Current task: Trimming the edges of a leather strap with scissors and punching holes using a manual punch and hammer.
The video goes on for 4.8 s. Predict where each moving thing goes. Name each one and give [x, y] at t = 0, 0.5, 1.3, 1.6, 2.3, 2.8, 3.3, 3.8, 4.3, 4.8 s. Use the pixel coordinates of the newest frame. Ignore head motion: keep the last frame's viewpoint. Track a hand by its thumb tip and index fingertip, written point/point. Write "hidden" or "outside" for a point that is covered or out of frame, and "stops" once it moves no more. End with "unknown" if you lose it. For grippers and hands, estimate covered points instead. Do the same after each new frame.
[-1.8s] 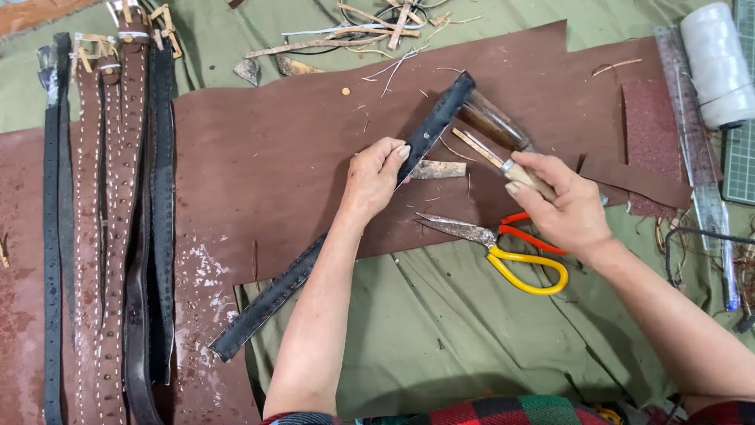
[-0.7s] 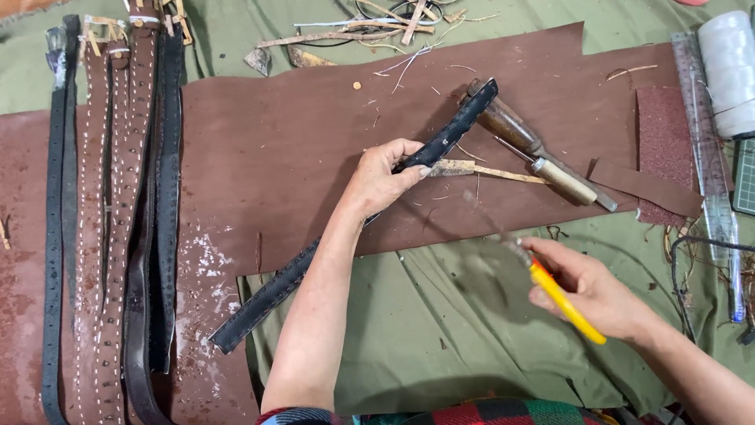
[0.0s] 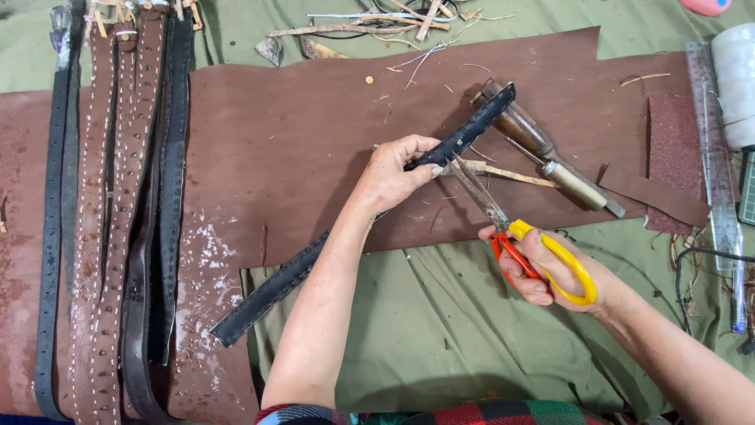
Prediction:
black leather strap: [436, 158] [436, 159] [437, 165] [437, 165] [436, 163] [431, 181] stops
left hand: [437, 170]/[444, 142] [438, 171]/[445, 144] [436, 177]/[448, 163] [435, 175]/[445, 162] [438, 176]/[446, 150] [441, 172]/[449, 147] [441, 178]/[451, 154] [442, 176]/[452, 150] [439, 177]/[448, 150] [445, 168]/[451, 141]
right hand: [524, 215]/[507, 264] [526, 221]/[505, 250] [508, 248]/[499, 234] [503, 239]/[502, 239] [503, 243]/[505, 235] [507, 247]/[504, 240] [497, 244]/[504, 238] [502, 239]/[504, 235] [494, 244]/[499, 235] [496, 239]/[501, 234]

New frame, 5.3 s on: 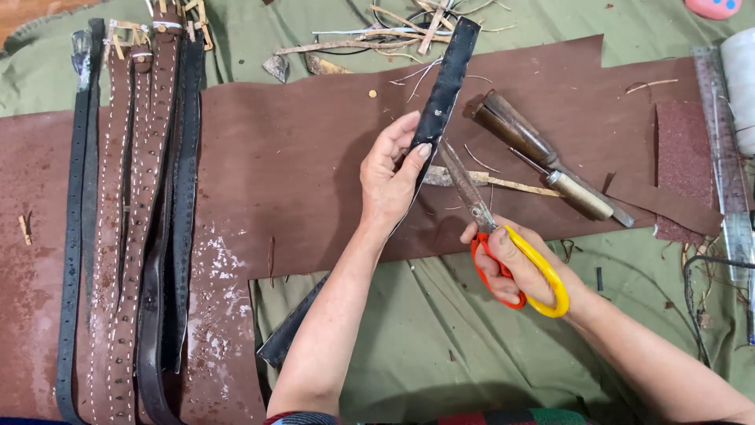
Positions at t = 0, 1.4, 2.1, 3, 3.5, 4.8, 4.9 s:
black leather strap: [421, 165] [430, 154] [429, 143] [437, 148] stops
left hand: [426, 146]/[416, 114] [433, 151]/[414, 123] [433, 152]/[418, 124] [436, 152]/[422, 131] [438, 155]/[424, 135] [430, 155]/[419, 126] [432, 154]/[421, 125]
right hand: [494, 229]/[466, 241] [480, 226]/[452, 239] [500, 207]/[481, 275] [478, 233]/[456, 242] [479, 233]/[459, 247] [501, 233]/[463, 239] [497, 235]/[460, 247]

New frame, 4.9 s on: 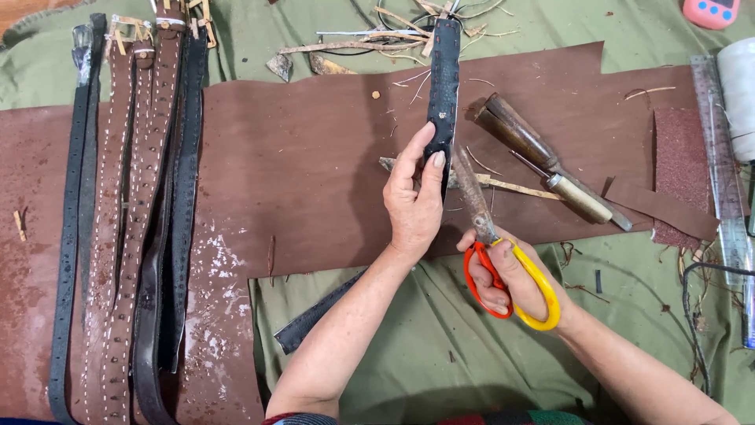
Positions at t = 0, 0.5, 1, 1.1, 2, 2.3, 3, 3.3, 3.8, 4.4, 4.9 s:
black leather strap: [440, 148] [441, 150] [444, 151] [447, 153] [447, 152] [446, 151] [448, 152] [448, 152] [447, 165] [434, 187] [422, 192]
scissors with red and yellow handles: [487, 233] [487, 233] [485, 232] [486, 230] [483, 229] [483, 231] [484, 230] [485, 231] [497, 225] [526, 226] [520, 230]
left hand: [435, 155]/[424, 126] [439, 158]/[432, 129] [442, 158]/[439, 132] [447, 161]/[443, 136] [445, 162]/[435, 135] [444, 159]/[434, 134] [446, 161]/[438, 135] [447, 161]/[439, 136] [441, 154]/[430, 129] [445, 163]/[448, 137] [434, 170]/[444, 144]
right hand: [499, 236]/[461, 248] [508, 217]/[483, 279] [500, 229]/[459, 248] [495, 232]/[461, 240] [484, 236]/[461, 241] [485, 239]/[461, 241] [485, 239]/[461, 244] [485, 240]/[465, 248] [507, 228]/[478, 244] [556, 224]/[505, 254] [569, 226]/[508, 266]

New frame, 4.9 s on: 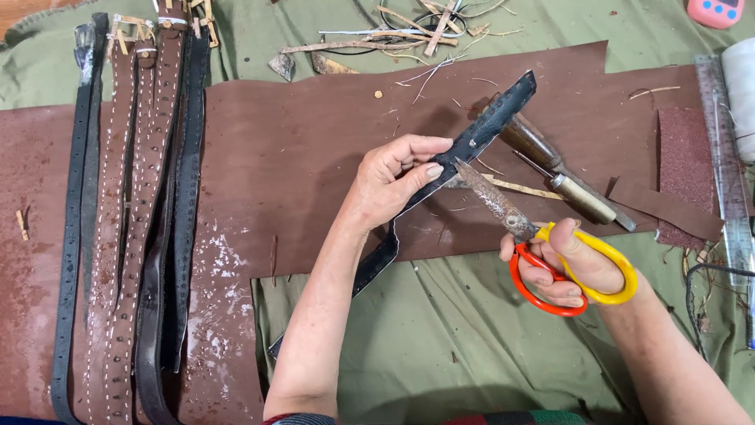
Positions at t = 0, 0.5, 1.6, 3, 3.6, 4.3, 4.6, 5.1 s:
black leather strap: [425, 191] [415, 196] [409, 200] [409, 199] [418, 195] [413, 202] [411, 200] [425, 194]
scissors with red and yellow handles: [523, 229] [514, 234] [507, 242] [499, 243] [505, 235] [503, 239] stops
left hand: [436, 169]/[447, 143] [428, 175]/[442, 152] [430, 180]/[441, 154] [426, 181]/[438, 155] [437, 173]/[443, 145] [435, 182]/[443, 155] [435, 179]/[443, 153] [438, 152]/[438, 138]
right hand: [572, 225]/[510, 266] [552, 225]/[501, 269] [521, 238]/[499, 276] [503, 246]/[493, 277] [540, 220]/[516, 283] [521, 234]/[493, 276] [507, 244]/[487, 270] [480, 270]/[490, 249]

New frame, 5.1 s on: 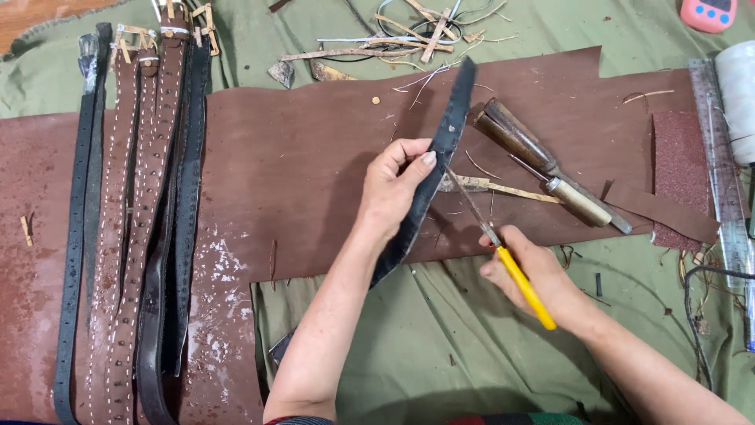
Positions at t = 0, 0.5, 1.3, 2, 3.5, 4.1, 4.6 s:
black leather strap: [422, 198] [447, 198] [451, 203] [419, 193] [463, 208] stops
scissors with red and yellow handles: [497, 242] [500, 232] [496, 231] [479, 236] [501, 222] stops
left hand: [435, 156]/[435, 142] [447, 159]/[443, 147] [444, 163]/[439, 150] [396, 140]/[402, 140] [434, 157]/[444, 153] stops
right hand: [478, 274]/[489, 252] [478, 258]/[506, 226] [474, 257]/[501, 223] [484, 270]/[484, 223] [507, 245]/[512, 204] [511, 250]/[509, 206] [517, 240]/[509, 206]

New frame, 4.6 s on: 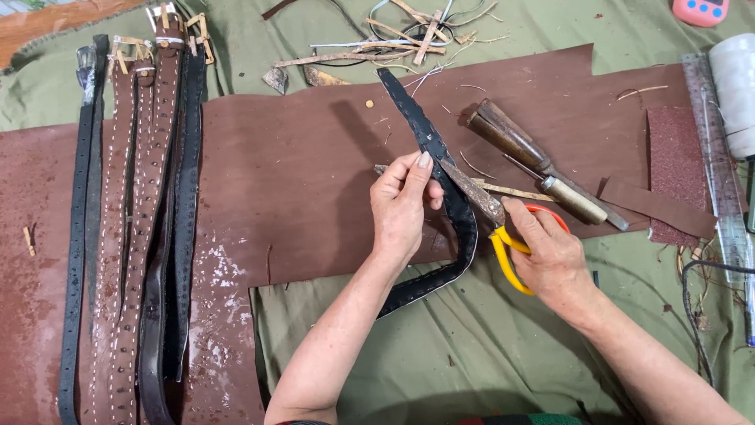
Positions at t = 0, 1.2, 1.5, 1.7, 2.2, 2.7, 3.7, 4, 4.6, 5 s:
black leather strap: [458, 207] [455, 205] [448, 204] [438, 197] [442, 199] [452, 187] [455, 181] [459, 182] stops
scissors with red and yellow handles: [495, 217] [494, 219] [486, 212] [474, 195] [473, 191] [486, 184] [497, 182] stops
left hand: [426, 157]/[434, 151] [428, 156]/[437, 158] [416, 150]/[422, 149] [398, 144]/[403, 142] [407, 141]/[411, 139] [427, 132]/[431, 128] [419, 125]/[423, 125] [426, 127]/[429, 128] [429, 128]/[434, 132] [429, 128]/[434, 132]
right hand: [511, 235]/[502, 202] [477, 243]/[495, 203] [477, 241]/[492, 197] [477, 225]/[476, 180] [478, 220]/[477, 177] [484, 215]/[492, 174] [495, 210]/[502, 160] [501, 207]/[505, 160] [502, 204]/[505, 160] [507, 208]/[508, 161]

